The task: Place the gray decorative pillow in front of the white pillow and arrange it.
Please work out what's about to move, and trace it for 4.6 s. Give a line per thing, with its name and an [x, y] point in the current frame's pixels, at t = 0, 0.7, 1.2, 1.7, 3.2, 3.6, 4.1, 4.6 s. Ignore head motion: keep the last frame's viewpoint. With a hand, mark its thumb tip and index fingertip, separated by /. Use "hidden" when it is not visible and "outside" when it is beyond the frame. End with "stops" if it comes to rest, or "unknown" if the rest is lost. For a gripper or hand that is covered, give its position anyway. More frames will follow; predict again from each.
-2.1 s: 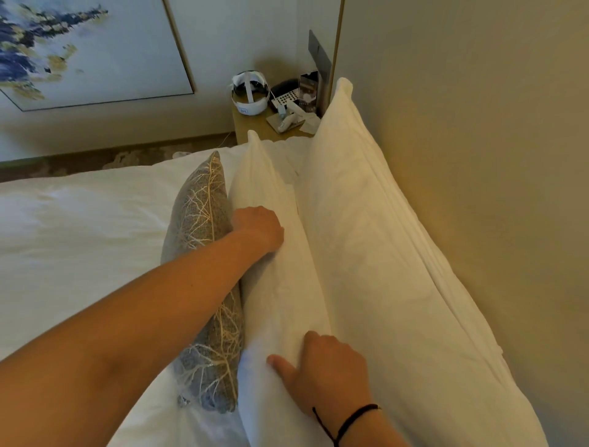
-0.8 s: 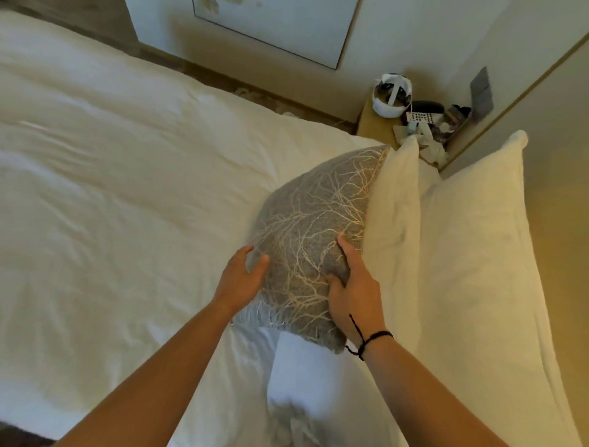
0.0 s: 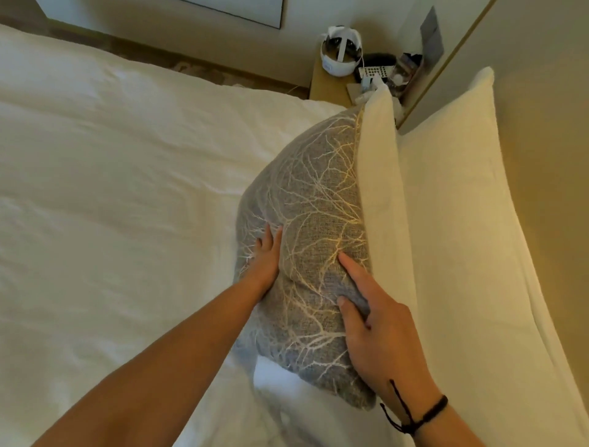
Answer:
gray branch-patterned cushion: [308, 253] [294, 261] [307, 259] [310, 255] [282, 220] [276, 227] stops
small white pillow: [388, 258] [388, 258] [388, 258] [388, 258] [347, 286] [332, 258] stops
large white pillow: [469, 267] [469, 267] [469, 267] [469, 267] [469, 267] [479, 354] [495, 391] [510, 390]
left hand: [291, 230]/[277, 219] [272, 253]/[256, 234] [283, 257]/[258, 243] [285, 252]/[259, 244] [364, 371]/[332, 288] outside/[366, 370] outside/[371, 410] outside/[451, 442]
right hand: [338, 296]/[338, 251] [236, 233]/[244, 196] [276, 235]/[284, 190] [279, 229]/[287, 193] outside outside outside outside

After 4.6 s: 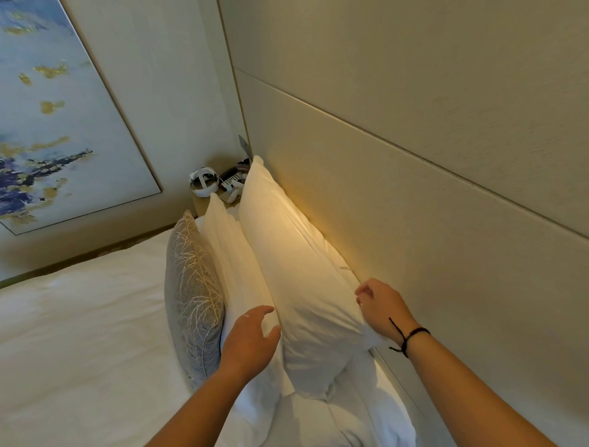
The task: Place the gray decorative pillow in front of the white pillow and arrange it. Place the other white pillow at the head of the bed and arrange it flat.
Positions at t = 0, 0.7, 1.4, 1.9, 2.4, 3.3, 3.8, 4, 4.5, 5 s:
large white pillow: [299, 272] [310, 273] [304, 264] [380, 405] stops
left hand: [279, 324]/[273, 305] [273, 264]/[271, 258] [294, 282]/[291, 270] [403, 380]/[397, 360] outside unknown
right hand: [364, 294]/[356, 297] [320, 231]/[316, 235] [336, 254]/[335, 262] outside unknown

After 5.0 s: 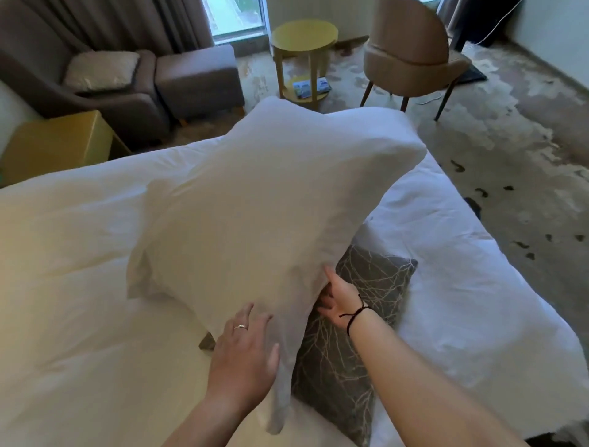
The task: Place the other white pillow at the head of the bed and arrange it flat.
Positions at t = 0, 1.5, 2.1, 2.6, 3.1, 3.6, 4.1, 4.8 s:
large white pillow: [267, 230] [126, 335] [141, 331] [115, 323] [38, 403] outside outside outside
left hand: [278, 344]/[270, 314] [5, 361]/outside outside outside outside outside outside outside
right hand: [319, 267]/[317, 279] [16, 370]/[27, 362] [100, 366]/[114, 331] outside outside outside outside outside

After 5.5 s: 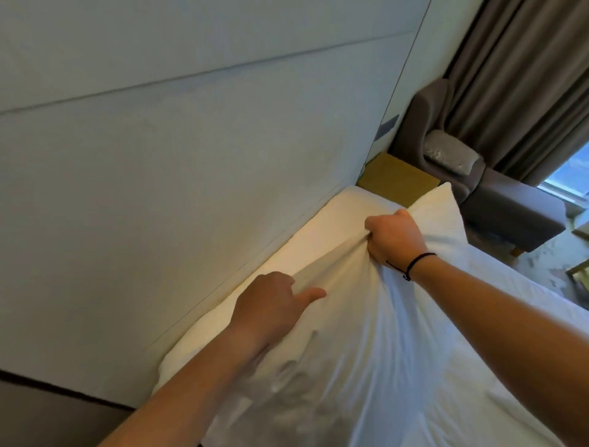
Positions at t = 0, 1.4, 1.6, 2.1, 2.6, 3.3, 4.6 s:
large white pillow: [354, 336] [281, 260] [270, 253] stops
left hand: [326, 288]/[284, 308] [290, 274]/[288, 256] [365, 332]/[358, 321] [461, 409]/[460, 406] [449, 412]/[452, 408] outside [482, 425]/[484, 418]
right hand: [379, 234]/[376, 241] [317, 326]/[328, 309] [392, 362]/[401, 351] [509, 434]/[514, 441] [527, 389]/[521, 384] outside outside

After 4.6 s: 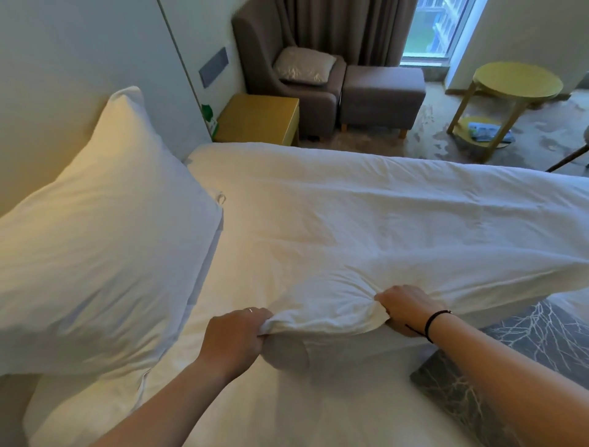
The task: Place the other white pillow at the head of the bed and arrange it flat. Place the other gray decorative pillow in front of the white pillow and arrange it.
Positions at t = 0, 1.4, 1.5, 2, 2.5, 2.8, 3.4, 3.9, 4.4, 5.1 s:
small white pillow: [414, 300] [224, 264] [224, 262] [218, 259] [208, 265] stops
gray branch-patterned cushion: [525, 369] [525, 369] [525, 369] [525, 369] [525, 369] [525, 369] [525, 369] [570, 411] [575, 416] [413, 388]
left hand: [260, 327]/[269, 317] [104, 310]/[104, 323] [95, 314]/[89, 331] [58, 342]/[28, 370] [134, 347]/[137, 321] [216, 354]/[220, 351] [336, 377]/[339, 374] [351, 389]/[356, 384] [382, 382]/[383, 381] [319, 355]/[303, 372]
right hand: [384, 311]/[387, 312] [127, 284]/[163, 259] [119, 291]/[158, 262] [93, 331]/[126, 291] [175, 357]/[200, 334] [298, 421]/[321, 408] [423, 403]/[416, 373] [455, 396]/[463, 363] [483, 397]/[474, 400] [324, 375]/[319, 361]

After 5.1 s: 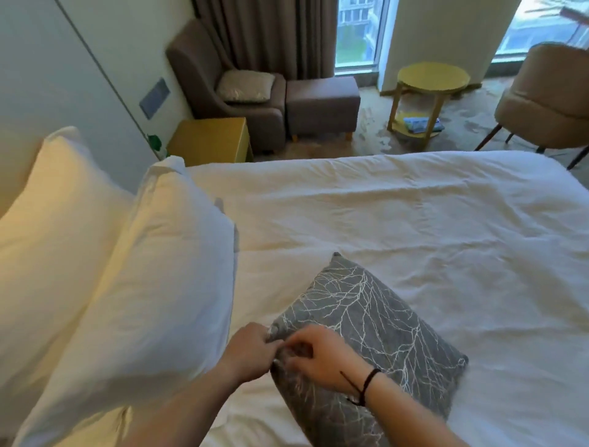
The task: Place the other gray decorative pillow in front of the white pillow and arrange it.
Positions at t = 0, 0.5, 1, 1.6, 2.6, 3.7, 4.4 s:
large white pillow: [55, 253] [55, 253] [55, 253] [55, 253] outside outside outside
small white pillow: [152, 295] [152, 295] [152, 295] [179, 291] [162, 269] stops
gray branch-patterned cushion: [368, 355] [275, 334] [166, 242] [160, 241] [171, 224] stops
left hand: [282, 345]/[267, 363] [234, 314]/[196, 339] [139, 316]/[143, 327] [62, 335]/[62, 317] outside outside outside
right hand: [286, 360]/[281, 349] [281, 236]/[279, 244] [153, 242]/[158, 238] [139, 261]/[147, 249] outside outside [6, 187]/[8, 192]

